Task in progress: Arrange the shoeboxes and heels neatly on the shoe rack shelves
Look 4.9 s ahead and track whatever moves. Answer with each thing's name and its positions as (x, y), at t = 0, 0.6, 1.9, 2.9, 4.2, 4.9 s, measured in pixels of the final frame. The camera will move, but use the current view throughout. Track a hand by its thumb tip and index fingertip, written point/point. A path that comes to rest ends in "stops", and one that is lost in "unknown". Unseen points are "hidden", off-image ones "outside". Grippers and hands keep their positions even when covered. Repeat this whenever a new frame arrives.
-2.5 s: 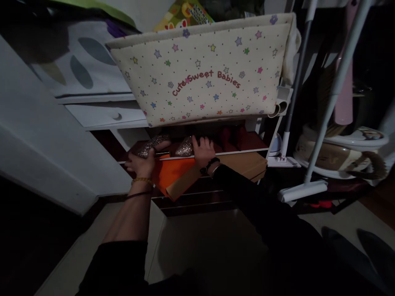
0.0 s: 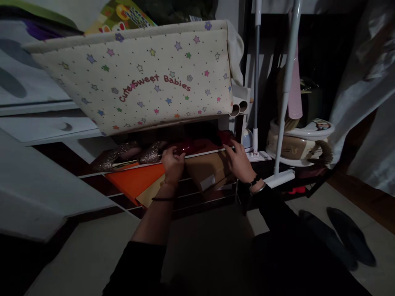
dark red high heel: (225, 138) (217, 138) stops
left hand: (183, 154)/(179, 150) (197, 220)/(204, 220) (148, 199)/(161, 234) (139, 206)/(162, 236) (194, 191)/(201, 194) (189, 198)/(199, 197)
right hand: (229, 157)/(223, 146) (199, 224)/(198, 227) (231, 174)/(224, 212) (233, 175)/(228, 214) (215, 192)/(218, 166) (211, 201)/(200, 188)

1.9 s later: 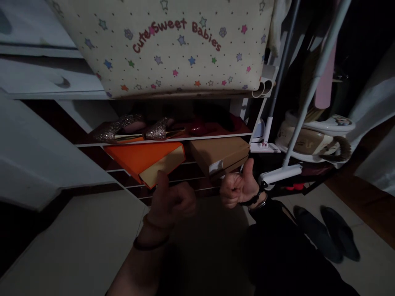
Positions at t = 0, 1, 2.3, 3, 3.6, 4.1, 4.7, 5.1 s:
brown UGG shoebox: (220, 155) (220, 155) (220, 156) (216, 159) (223, 168) (224, 182) (223, 180) (222, 192)
left hand: (161, 171)/(172, 210) (151, 176)/(172, 211) (200, 174)/(208, 177) (195, 180)/(205, 180) (152, 176)/(154, 177) (157, 183)/(160, 183) unknown
right hand: (249, 157)/(238, 195) (252, 158)/(243, 197) (223, 177)/(229, 151) (216, 186)/(207, 171) (226, 203)/(217, 194) (235, 219)/(227, 211) (249, 215)/(274, 176) (254, 213)/(263, 185)

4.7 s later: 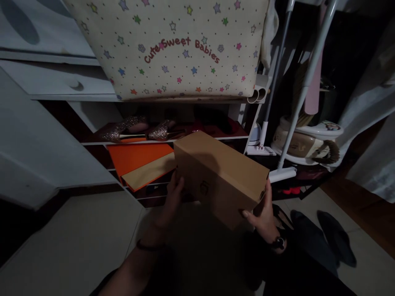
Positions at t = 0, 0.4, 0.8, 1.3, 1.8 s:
brown UGG shoebox: (219, 178) (218, 190) (219, 190) (218, 179) (209, 158)
right hand: (243, 211)/(266, 176) (247, 210)/(257, 184) (250, 201)/(246, 194) (247, 194)/(238, 192) (223, 156)/(217, 157)

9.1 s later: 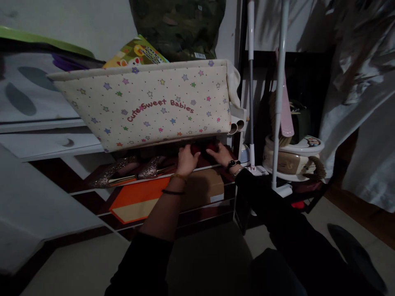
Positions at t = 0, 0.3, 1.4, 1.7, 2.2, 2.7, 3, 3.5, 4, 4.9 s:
glittery high heel: (114, 171) (114, 171) (109, 176) (113, 175) (125, 162) (131, 165) (141, 163) (139, 164) stops
glittery high heel: (151, 168) (151, 168) (150, 171) (152, 168) (158, 157) (160, 160) stops
left hand: (198, 153)/(193, 144) (200, 156)/(191, 145) (112, 180)/(104, 183) (124, 175)/(104, 189) (136, 168)/(114, 157) (140, 178)/(133, 167) (146, 177)/(139, 167) (147, 176)/(138, 168) (158, 175)/(154, 174) (200, 164)/(198, 166)
right hand: (207, 150)/(211, 139) (207, 153)/(213, 141) (153, 180)/(146, 162) (151, 174)/(143, 167) (151, 161)/(159, 152) (160, 173)/(167, 153) (161, 173)/(166, 153) (162, 174)/(168, 153) (197, 166)/(199, 154) (209, 162)/(210, 161)

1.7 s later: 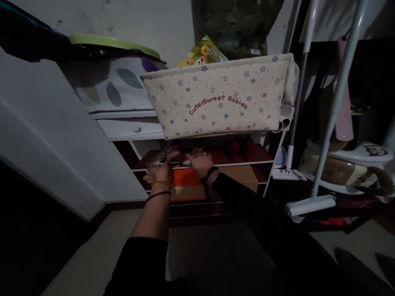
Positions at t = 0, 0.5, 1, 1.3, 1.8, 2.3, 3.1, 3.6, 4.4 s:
glittery high heel: (162, 158) (174, 148) (177, 151) (185, 151) stops
glittery high heel: (193, 156) (199, 147) stops
left hand: (171, 159)/(155, 168) (181, 155)/(166, 143) (184, 163)/(178, 153) (189, 164)/(182, 154) (190, 163)/(182, 155) (200, 163)/(197, 162) (234, 158)/(232, 160) (236, 158)/(234, 159) (223, 177)/(219, 170)
right hand: (193, 161)/(186, 155) (194, 150)/(200, 143) (199, 162)/(205, 145) (199, 162)/(205, 145) (201, 163)/(206, 145) (236, 160)/(239, 149) (243, 158)/(244, 157) (246, 158)/(245, 158) (253, 171)/(252, 168)

